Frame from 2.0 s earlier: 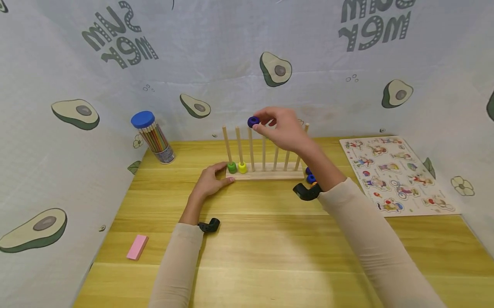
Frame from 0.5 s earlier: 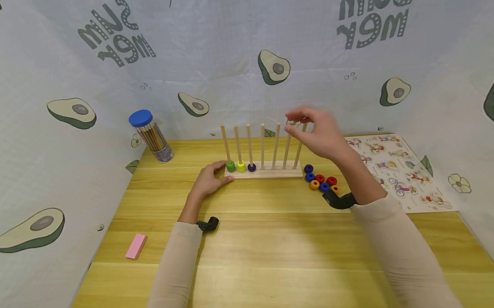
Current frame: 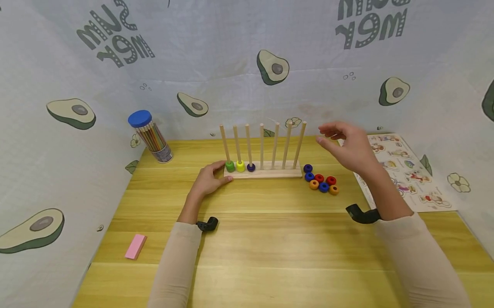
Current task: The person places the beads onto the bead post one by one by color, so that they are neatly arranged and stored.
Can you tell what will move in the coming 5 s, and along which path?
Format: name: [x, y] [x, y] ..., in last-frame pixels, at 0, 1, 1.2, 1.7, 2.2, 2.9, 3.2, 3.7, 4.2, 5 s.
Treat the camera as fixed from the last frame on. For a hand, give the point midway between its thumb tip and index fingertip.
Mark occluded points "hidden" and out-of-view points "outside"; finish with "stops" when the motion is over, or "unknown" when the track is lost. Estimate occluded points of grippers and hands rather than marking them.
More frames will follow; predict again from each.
purple wooden bead: [308, 169] [308, 169] [308, 169] [308, 168] [308, 168] [316, 154] [318, 137] [283, 115] [251, 120] [251, 164]
right hand: [328, 134] [320, 161] [319, 162] [319, 166] [317, 167] [326, 153] [328, 136] [292, 114] [259, 120] [257, 120]

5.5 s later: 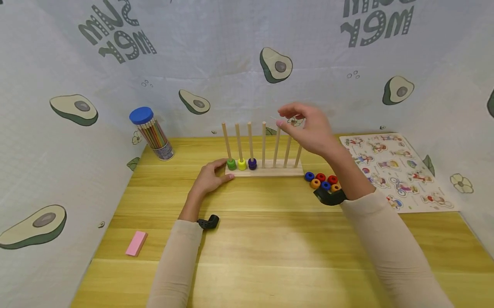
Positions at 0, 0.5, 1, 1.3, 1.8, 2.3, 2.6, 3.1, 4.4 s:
red wooden bead: [333, 180] [333, 180] [333, 180] [333, 180] [333, 180] [332, 180] [332, 180] [334, 178] [288, 123]
right hand: [288, 118] [332, 133] [347, 161] [347, 169] [345, 174] [343, 177] [341, 178] [343, 176] [298, 121]

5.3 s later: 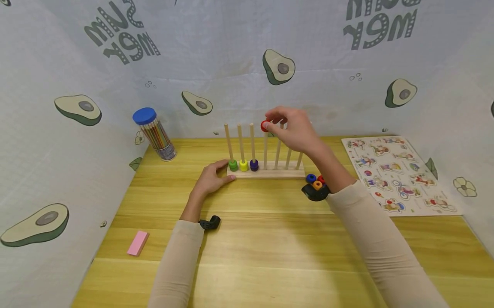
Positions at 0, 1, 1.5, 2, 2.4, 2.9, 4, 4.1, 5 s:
red wooden bead: [266, 126] [265, 168] stops
right hand: [273, 121] [313, 128] [335, 152] [339, 170] [337, 174] stops

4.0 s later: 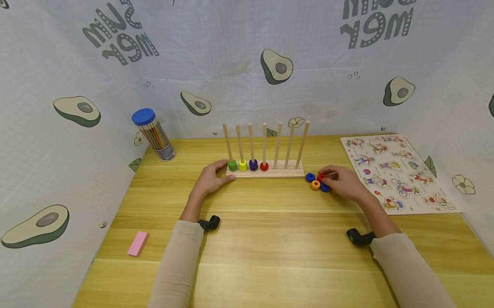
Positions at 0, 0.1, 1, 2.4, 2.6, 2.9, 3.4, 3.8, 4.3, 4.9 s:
red wooden bead: [321, 177] [322, 177] [324, 175] [272, 119] [267, 121] [264, 163] stops
right hand: [331, 177] [332, 176] [333, 175] [280, 119] [276, 120] [273, 122] [281, 120] [308, 124] [328, 152] [335, 176]

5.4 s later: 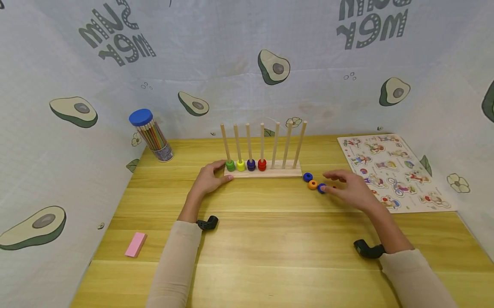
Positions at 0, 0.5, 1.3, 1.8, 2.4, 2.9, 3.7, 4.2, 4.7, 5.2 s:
blue wooden bead: [322, 188] [323, 188] [326, 171] [316, 138] [288, 118] [279, 121] [272, 167] stops
right hand: [333, 182] [331, 188] [335, 172] [326, 138] [298, 118] [287, 121] [293, 122] [318, 130] [325, 153] [320, 168]

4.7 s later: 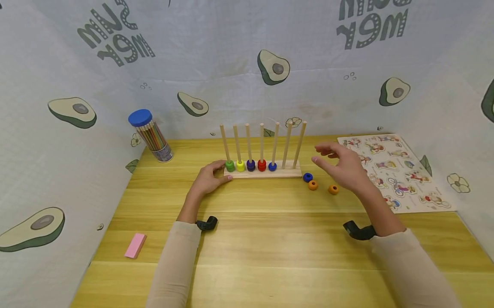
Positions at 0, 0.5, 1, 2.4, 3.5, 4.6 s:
blue wooden bead: [307, 177] [307, 177] [307, 177] [316, 161] [283, 119] [272, 163]
right hand: [325, 153] [320, 169] [318, 174] [324, 160] [291, 119] [299, 120]

